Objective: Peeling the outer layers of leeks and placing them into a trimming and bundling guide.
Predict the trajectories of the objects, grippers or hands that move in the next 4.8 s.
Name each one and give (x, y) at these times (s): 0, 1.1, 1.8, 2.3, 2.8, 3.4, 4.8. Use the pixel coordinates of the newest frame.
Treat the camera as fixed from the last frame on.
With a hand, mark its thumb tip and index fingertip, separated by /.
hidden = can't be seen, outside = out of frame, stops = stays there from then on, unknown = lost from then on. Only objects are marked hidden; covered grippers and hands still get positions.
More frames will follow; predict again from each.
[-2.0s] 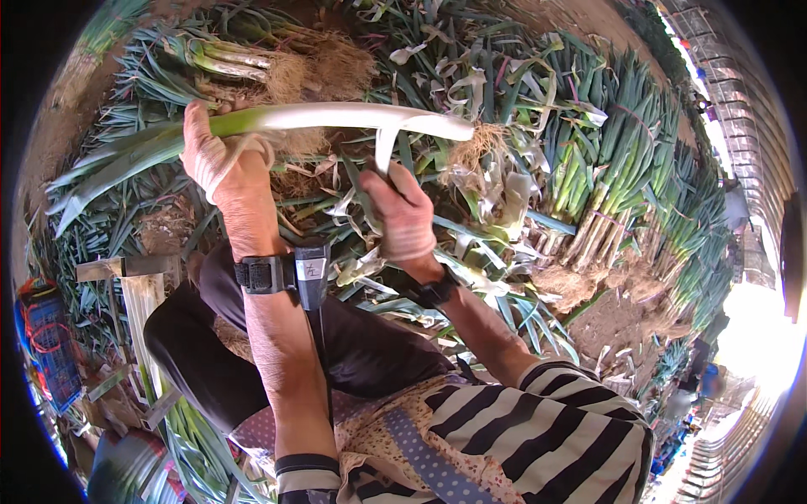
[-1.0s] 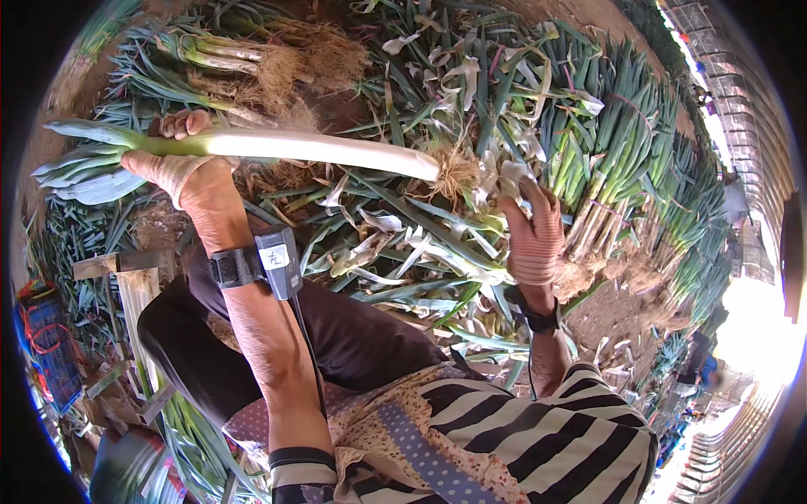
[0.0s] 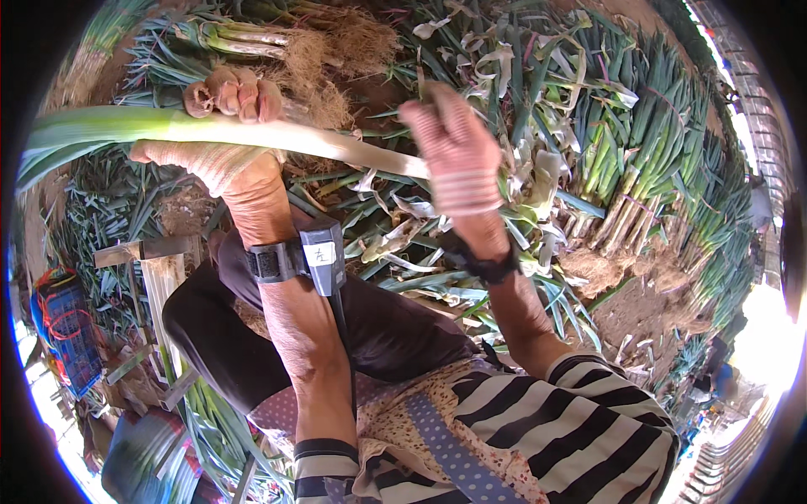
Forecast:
peeled white leek: (221, 130) (248, 137) (247, 141) (227, 141) (227, 134) (226, 136) (222, 152)
thin strip of leek skin: (421, 88) (403, 117) (451, 206) (502, 236) hidden hidden hidden
left hand: (145, 145)/(199, 88) (216, 87)/(236, 92) (212, 83)/(237, 93) (164, 102)/(194, 106) (172, 102)/(202, 88) (223, 120)/(193, 107) (194, 126)/(179, 121)
right hand: (404, 119)/(424, 92) (409, 140)/(401, 130) (451, 209)/(452, 214) (498, 238)/(498, 244) (449, 217)/(460, 174) (493, 222)/(521, 176) (447, 223)/(450, 198)

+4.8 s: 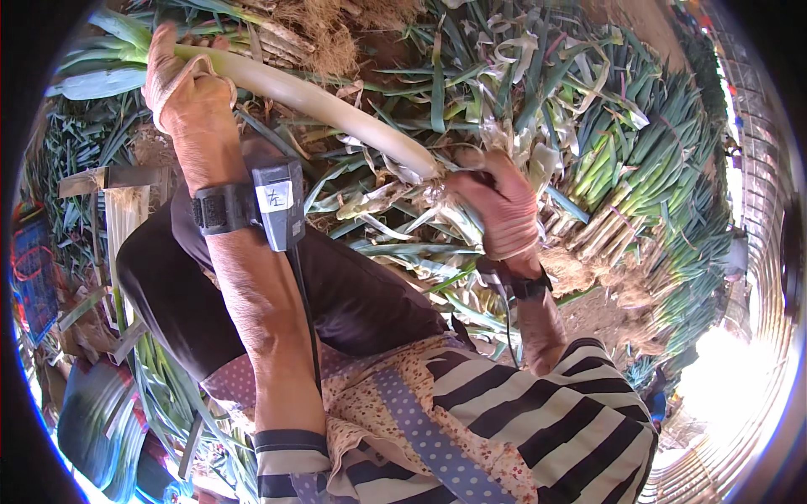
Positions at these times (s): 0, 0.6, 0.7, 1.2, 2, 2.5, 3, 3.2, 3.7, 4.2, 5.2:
peeled white leek: (217, 63) (172, 89) (160, 93) (58, 231) (58, 380) (96, 317) (102, 299) (101, 300) (105, 310) (117, 313) (105, 293)
left hand: (192, 35)/(177, 29) (159, 54)/(172, 52) (133, 73)/(167, 63) (48, 210)/(63, 196) (85, 429)/(81, 422) (122, 356)/(122, 348) (118, 341)/(122, 340) (117, 317)/(108, 322) (129, 315)/(126, 318) (136, 338)/(140, 338) (138, 317)/(130, 314)
right hand: (452, 190)/(460, 164) (385, 166)/(418, 88) (368, 150)/(386, 93) (425, 128)/(442, 86) (69, 261)/(55, 259) (107, 230)/(98, 230) (120, 214)/(115, 212) (118, 218)/(114, 213) (128, 239)/(114, 230) (132, 236)/(121, 225) (128, 242)/(120, 227)

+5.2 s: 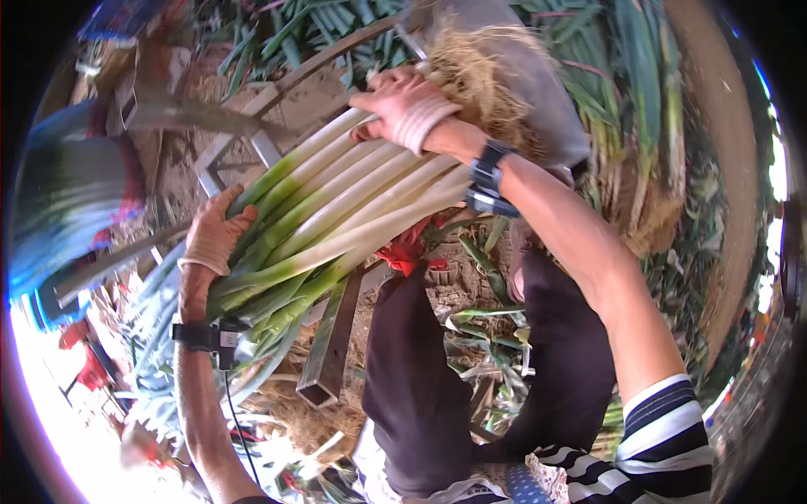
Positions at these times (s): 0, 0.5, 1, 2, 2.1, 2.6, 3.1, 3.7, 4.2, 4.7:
peeled white leek: (280, 168) (273, 163) (270, 171) (267, 151) stops
bunch of three peeled leeks: (277, 271) (277, 271) (283, 259) (278, 255) (275, 259) (263, 279) (236, 255) (131, 468) outside (282, 503)
left hand: (252, 213)/(236, 189) (252, 198)/(240, 183) (263, 198)/(242, 182) (254, 193)/(239, 182) (254, 188)/(241, 171) (295, 268)/(261, 226) (254, 267)/(245, 258) outside/(127, 496) outside outside
right hand: (356, 138)/(360, 104) (590, 246)/(588, 214) (404, 219)/(395, 183) (416, 198)/(395, 164) (415, 187)/(393, 157) (430, 205)/(399, 159) (472, 169)/(438, 91) (475, 129)/(480, 101) (479, 117)/(475, 85) (482, 126)/(479, 93)

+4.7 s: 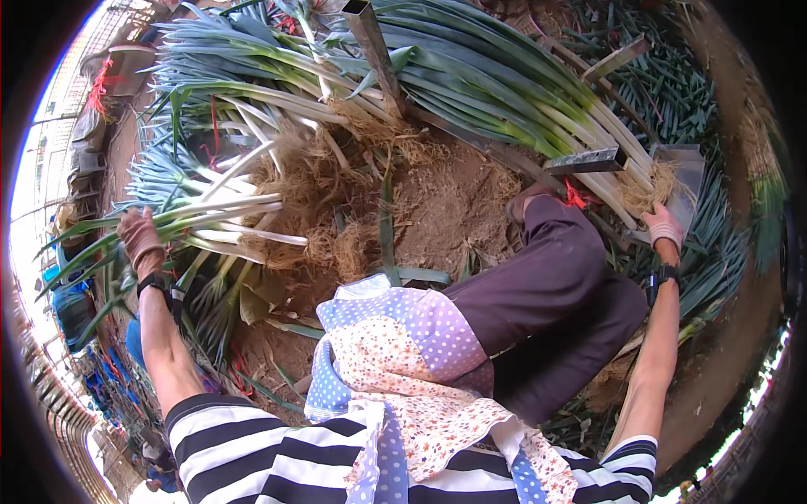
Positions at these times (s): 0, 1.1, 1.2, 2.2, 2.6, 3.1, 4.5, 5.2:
left hand: (149, 210)/(144, 212) (554, 133)/(567, 115) (558, 132)/(570, 115) (554, 126)/(562, 116) (560, 130)/(562, 118) (588, 127)/(583, 114) (593, 120)/(583, 109) (594, 108)/(591, 92)
right hand: (645, 214)/(654, 205) (610, 169)/(621, 160) (615, 174)/(621, 171) (612, 170)/(625, 162) (609, 166)/(619, 166) (611, 167)/(619, 169) (620, 163)/(638, 159) (611, 152)/(625, 155)

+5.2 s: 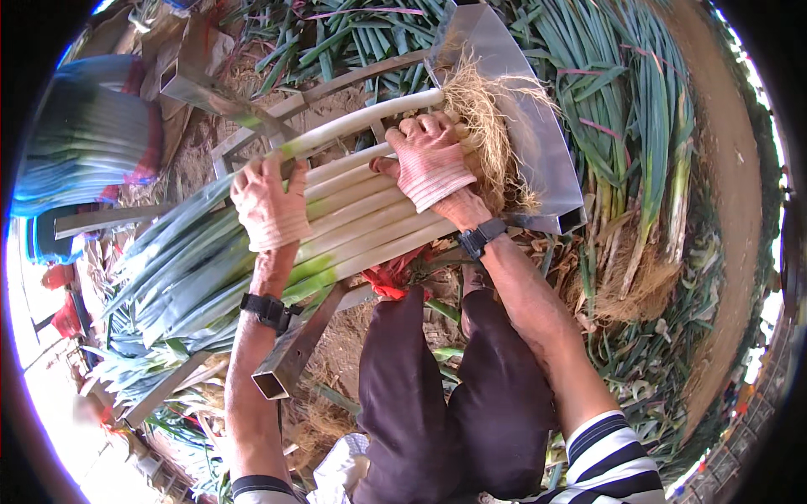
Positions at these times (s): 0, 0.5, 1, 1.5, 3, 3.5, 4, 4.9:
peeled white leek: (284, 151) (284, 161) (283, 167) (291, 162) (307, 159) (321, 156) (310, 156) (317, 151)
left hand: (299, 163)/(278, 154) (287, 168)/(279, 159) (295, 142)/(279, 159) (296, 142)/(277, 156) (273, 166)/(253, 172) (293, 154)/(261, 166) (268, 172)/(257, 164) (319, 173)/(287, 159)
right hand: (374, 165)/(394, 139) (369, 165)/(389, 137) (390, 150)/(402, 114) (387, 127)/(388, 117) (371, 139)/(379, 120) (370, 141)/(380, 122) (370, 143)/(384, 117) (375, 134)/(386, 110)

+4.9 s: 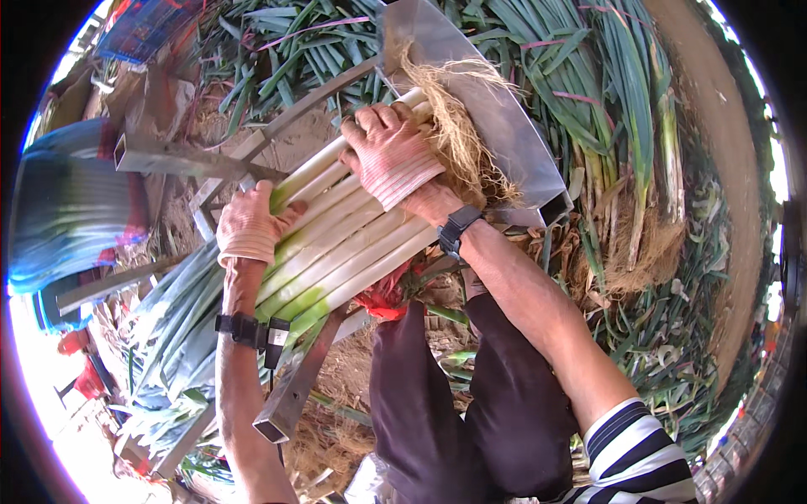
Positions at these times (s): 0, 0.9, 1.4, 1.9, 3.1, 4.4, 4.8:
peeled white leek: (275, 195) (367, 253) (367, 253) (367, 253) hidden hidden hidden
unpeeled leek with dirty stalk: hidden (657, 185) (657, 185) (638, 182) (702, 437) (703, 370) (717, 390)
long green outer leek leaf: hidden hidden hidden hidden hidden (728, 321) (697, 343)
left hand: (300, 205)/(266, 197) (263, 186)/(252, 187) (99, 101)/(133, 81) (696, 356)/(687, 347) (713, 413)/(719, 376) (690, 384)/(698, 361) (718, 338)/(695, 313)
right hand: (343, 155)/(349, 129) (463, 280)/(460, 250) (628, 292)/(631, 283) (599, 252)/(599, 245) (613, 463)/(627, 462) (628, 398)/(628, 396) (636, 411)/(638, 411)

